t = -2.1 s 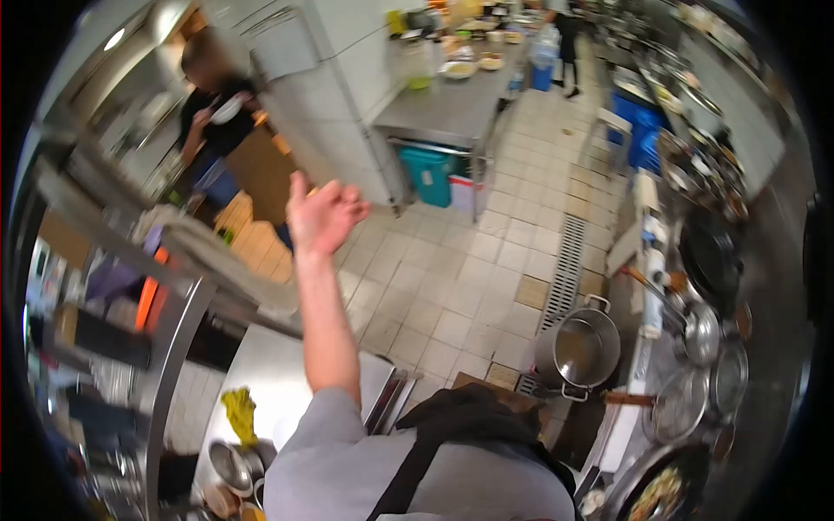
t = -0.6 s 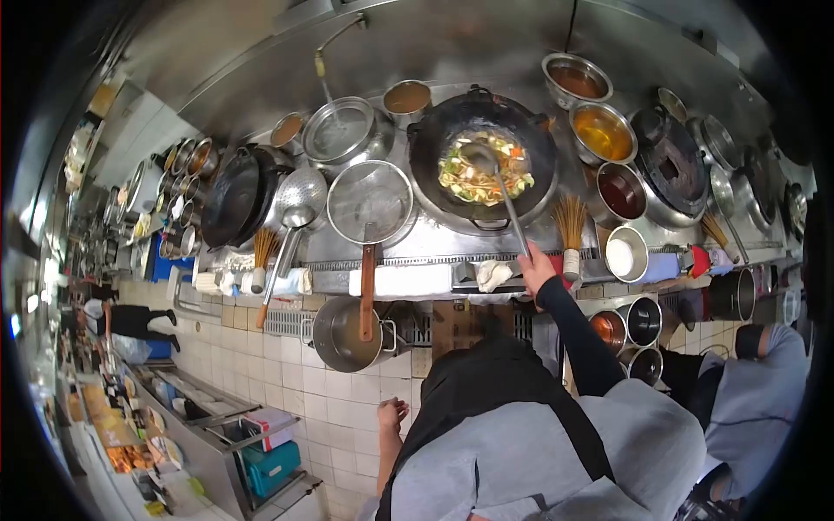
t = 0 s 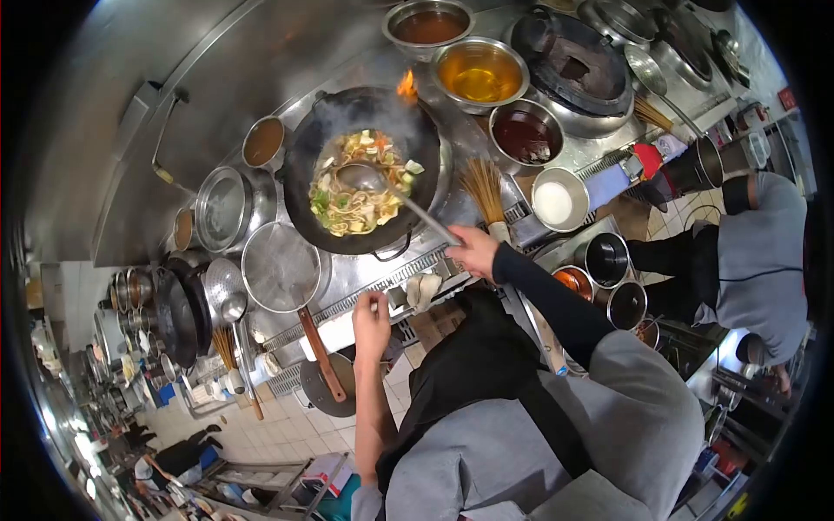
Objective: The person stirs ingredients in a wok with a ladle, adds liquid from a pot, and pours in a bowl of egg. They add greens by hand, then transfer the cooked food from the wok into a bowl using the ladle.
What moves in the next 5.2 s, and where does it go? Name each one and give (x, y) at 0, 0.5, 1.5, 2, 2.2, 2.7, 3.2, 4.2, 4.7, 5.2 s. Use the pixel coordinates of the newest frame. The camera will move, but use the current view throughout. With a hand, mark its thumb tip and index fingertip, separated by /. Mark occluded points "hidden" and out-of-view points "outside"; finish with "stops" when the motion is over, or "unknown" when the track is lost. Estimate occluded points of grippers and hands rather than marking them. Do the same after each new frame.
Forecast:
long-handled steel ladle: (397, 198) (391, 217) (419, 235) (350, 227) (270, 201) (215, 240) (226, 233) (249, 221) (252, 224) (242, 249)
black wok with stir-fry: (362, 172) (360, 172) (333, 190) (317, 208) stops
left hand: (385, 298)/(382, 298) (399, 267)/(398, 252) (397, 295)/(393, 278) (332, 373)/(331, 366) (307, 399)/(307, 396) (406, 440)/(405, 442) (407, 441)/(414, 441) outside outside outside
right hand: (449, 252)/(445, 244) (426, 244)/(408, 248) (498, 296)/(485, 258) (410, 294)/(411, 267) (328, 277)/(329, 246) (242, 248)/(246, 250) (212, 208)/(213, 220) (294, 251)/(295, 228) (306, 251)/(302, 230) (299, 275)/(297, 252)

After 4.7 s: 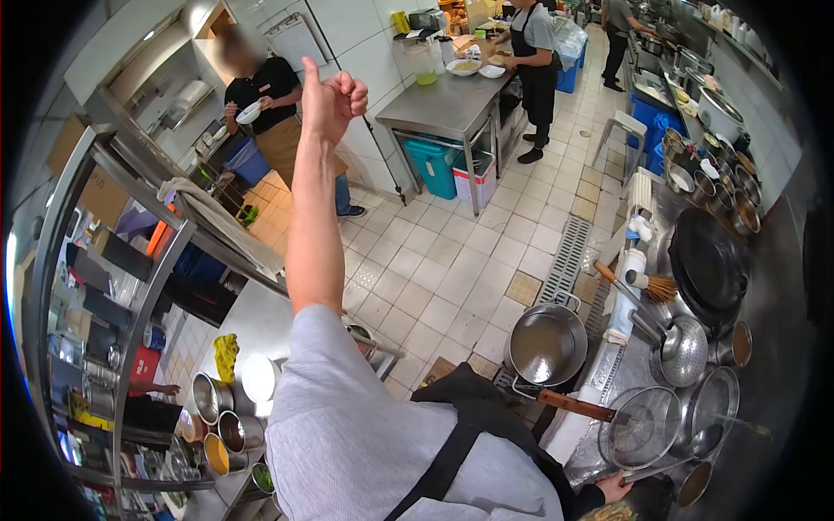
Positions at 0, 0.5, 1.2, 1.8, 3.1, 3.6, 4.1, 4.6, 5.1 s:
long-handled steel ladle: (678, 458) (679, 449) (678, 447) (667, 475) (712, 453) (756, 432) (641, 464) outside outside
left hand: (304, 60)/(343, 90) (296, 83)/(329, 107) (304, 98)/(330, 125) (435, 369)/(426, 375) (464, 359)/(460, 362) (490, 353)/(487, 353) (476, 357)/(474, 360) (512, 388)/(512, 388) (505, 381)/(502, 380)
right hand: (626, 471)/(635, 479) (624, 466)/(631, 475) (627, 462)/(640, 468) (608, 479)/(619, 486) (672, 478)/(685, 459) (721, 450)/(720, 439) (573, 476)/(575, 481) (529, 513)/(523, 516) outside

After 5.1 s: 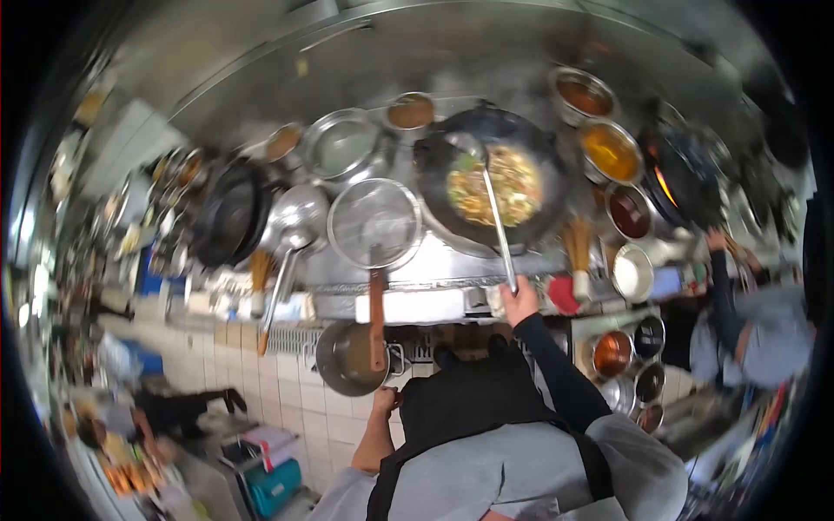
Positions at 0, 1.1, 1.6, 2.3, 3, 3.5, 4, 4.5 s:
long-handled steel ladle: (491, 195) (351, 164) (518, 226) (653, 319) (549, 231) (497, 193) (512, 208) (491, 225)
left hand: (396, 388)/(397, 390) (370, 426)/(374, 428) (388, 268)/(388, 268) (513, 256)/(516, 253) (469, 295)/(467, 282) (420, 321)/(419, 309) (423, 330)/(421, 321) (388, 450)/(372, 464)
right hand: (503, 285)/(509, 284) (382, 196)/(381, 199) (552, 320)/(533, 312) (620, 373)/(619, 371) (546, 327)/(550, 317) (506, 258)/(508, 261) (538, 275)/(540, 255) (408, 312)/(393, 309)

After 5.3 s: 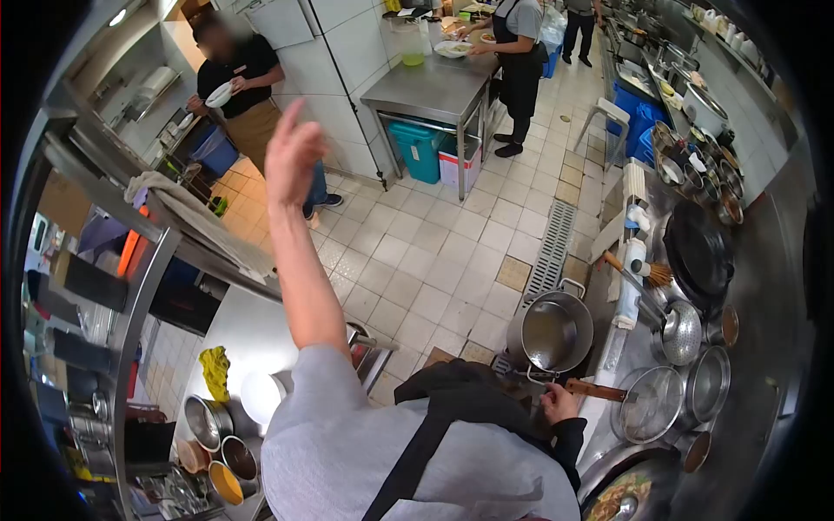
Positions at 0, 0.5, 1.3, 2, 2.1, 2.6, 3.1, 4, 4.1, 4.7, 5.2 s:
long-handled steel ladle: (623, 511) (623, 511) (623, 511) (623, 511) (623, 511) (623, 511) (623, 511) (623, 511) outside outside outside
left hand: (317, 130)/(298, 100) (232, 141)/(244, 104) (299, 156)/(314, 164) (392, 366)/(391, 365) (405, 340)/(404, 340) (450, 203)/(414, 158) (291, 167)/(333, 173) (619, 428)/(604, 425) (597, 438)/(603, 422) (575, 390)/(584, 381) (592, 399)/(588, 398)
right hand: (541, 398)/(546, 386) (541, 393)/(547, 385) (530, 391)/(535, 383) (517, 424)/(515, 421) (518, 425)/(515, 422) (518, 420)/(518, 422) (559, 447)/(563, 439) outside outside outside outside

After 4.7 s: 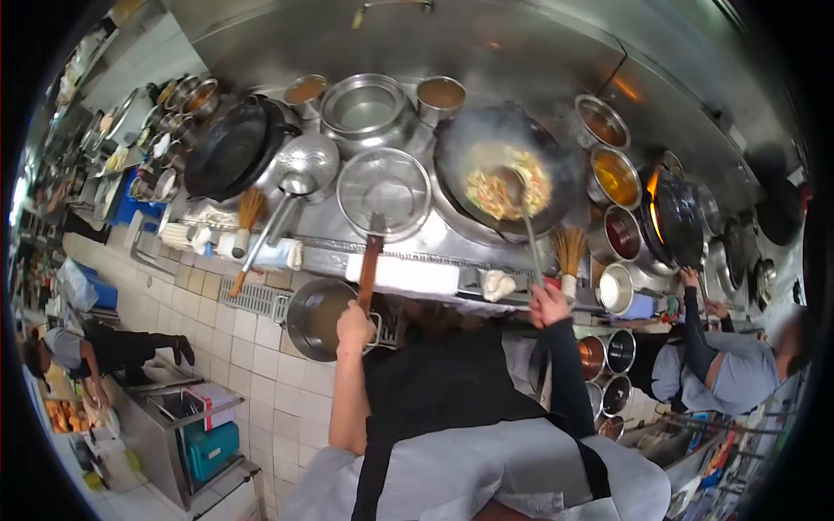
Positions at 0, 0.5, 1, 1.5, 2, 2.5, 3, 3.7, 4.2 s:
long-handled steel ladle: (525, 219) (524, 209) (539, 201) (531, 216) (563, 185) (551, 203) (563, 210) (544, 230) (575, 205)
black wok with stir-fry: (503, 173) (503, 173) (503, 173) (503, 171) (507, 170) (510, 171) (517, 168) (524, 165) (529, 163)
left hand: (365, 320)/(354, 309) (371, 300)/(373, 300) (385, 268)/(378, 264) (520, 246)/(526, 238) (517, 247)/(521, 242) (520, 245)/(523, 239) (512, 267)/(524, 240) (510, 265)/(522, 239) (470, 262)/(467, 246)
right hand: (535, 286)/(534, 289) (541, 270)/(542, 277) (554, 265)/(554, 268) (550, 252)/(539, 251) (564, 261)/(565, 257) (569, 287)/(570, 282) (555, 285)/(560, 278) (568, 311)/(571, 300) (570, 282)/(569, 278)

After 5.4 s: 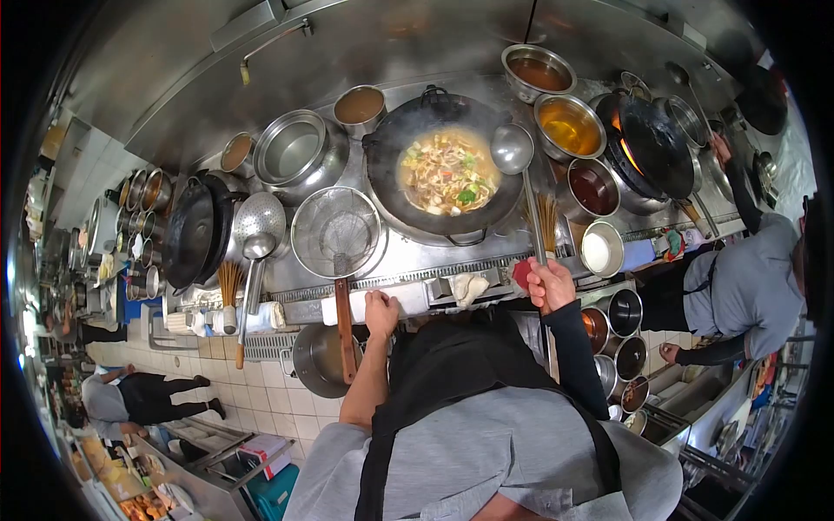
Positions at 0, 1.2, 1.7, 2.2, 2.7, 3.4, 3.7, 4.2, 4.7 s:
long-handled steel ladle: (528, 193) (529, 195) (526, 194) (526, 193) (512, 185) (488, 186) (486, 185) (489, 195) (483, 197)
right hand: (536, 263)/(533, 261) (536, 266)/(535, 264) (535, 265)/(533, 265) (535, 261)/(534, 262) (526, 249)/(528, 252) (505, 236)/(510, 240) (503, 237)/(506, 241) (512, 248)/(508, 251) (509, 250)/(502, 253)

